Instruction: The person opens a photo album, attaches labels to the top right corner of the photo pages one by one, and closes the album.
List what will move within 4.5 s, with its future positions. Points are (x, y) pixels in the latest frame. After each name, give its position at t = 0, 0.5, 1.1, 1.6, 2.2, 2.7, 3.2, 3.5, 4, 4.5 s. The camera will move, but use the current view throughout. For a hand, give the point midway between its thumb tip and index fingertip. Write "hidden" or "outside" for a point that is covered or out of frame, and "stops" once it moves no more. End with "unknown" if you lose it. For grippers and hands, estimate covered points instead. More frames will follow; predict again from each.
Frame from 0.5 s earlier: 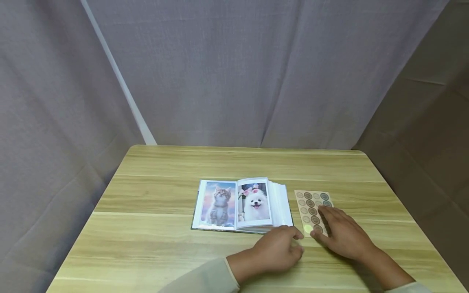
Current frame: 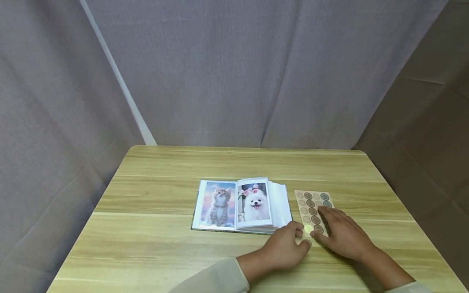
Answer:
sheet of round stickers: (316, 212) (315, 213) (311, 213) (310, 213) (307, 213) (307, 217) (307, 215) stops
left hand: (314, 233) (315, 228) (312, 220) (315, 223) (313, 224) (314, 225) (314, 226) (313, 224) (311, 222) (309, 220)
right hand: (322, 217) (322, 218) (319, 219) (318, 221) (317, 221) (317, 222) (319, 223) (320, 225) (321, 227) (325, 223)

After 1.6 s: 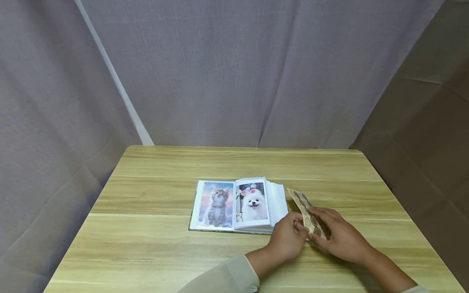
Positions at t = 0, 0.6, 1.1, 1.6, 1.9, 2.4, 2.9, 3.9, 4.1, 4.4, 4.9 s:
sheet of round stickers: (308, 213) (304, 213) (305, 216) (305, 215) (305, 215) (304, 214) (305, 211) (310, 212) (309, 212) (318, 212) (318, 212)
left hand: (312, 223) (311, 224) (312, 225) (311, 226) (311, 224) (309, 221) (307, 220) (310, 228) (311, 232) (309, 239) (280, 227)

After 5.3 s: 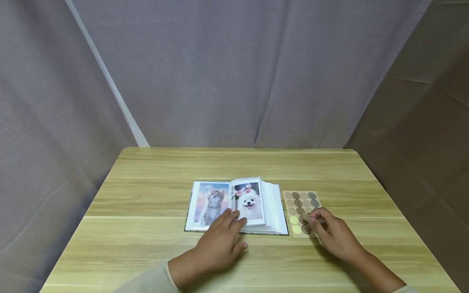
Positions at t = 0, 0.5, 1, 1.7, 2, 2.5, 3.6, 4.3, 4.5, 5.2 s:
round tan sticker: (306, 216) (302, 214) (292, 209) (276, 201) (270, 198) (263, 195) (251, 193) (244, 191) (241, 190) (237, 189)
right hand: (317, 217) (313, 217) (303, 210) (287, 200) (281, 199) (274, 195) (262, 192) (255, 190) (253, 190) (247, 189)

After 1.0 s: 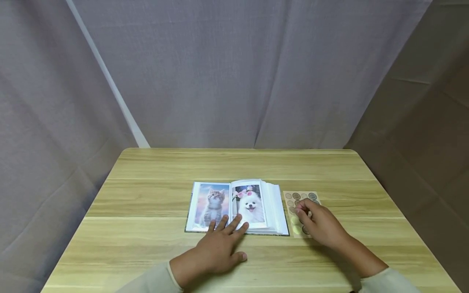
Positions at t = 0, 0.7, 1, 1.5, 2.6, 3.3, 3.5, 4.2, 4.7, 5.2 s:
round tan sticker: (292, 209) (277, 201) (270, 199) (264, 196) (251, 193) (244, 191) (242, 190) (237, 190) (234, 190) (232, 189)
right hand: (304, 210) (288, 201) (281, 199) (275, 195) (262, 192) (255, 190) (253, 190) (248, 189) (244, 189) (242, 189)

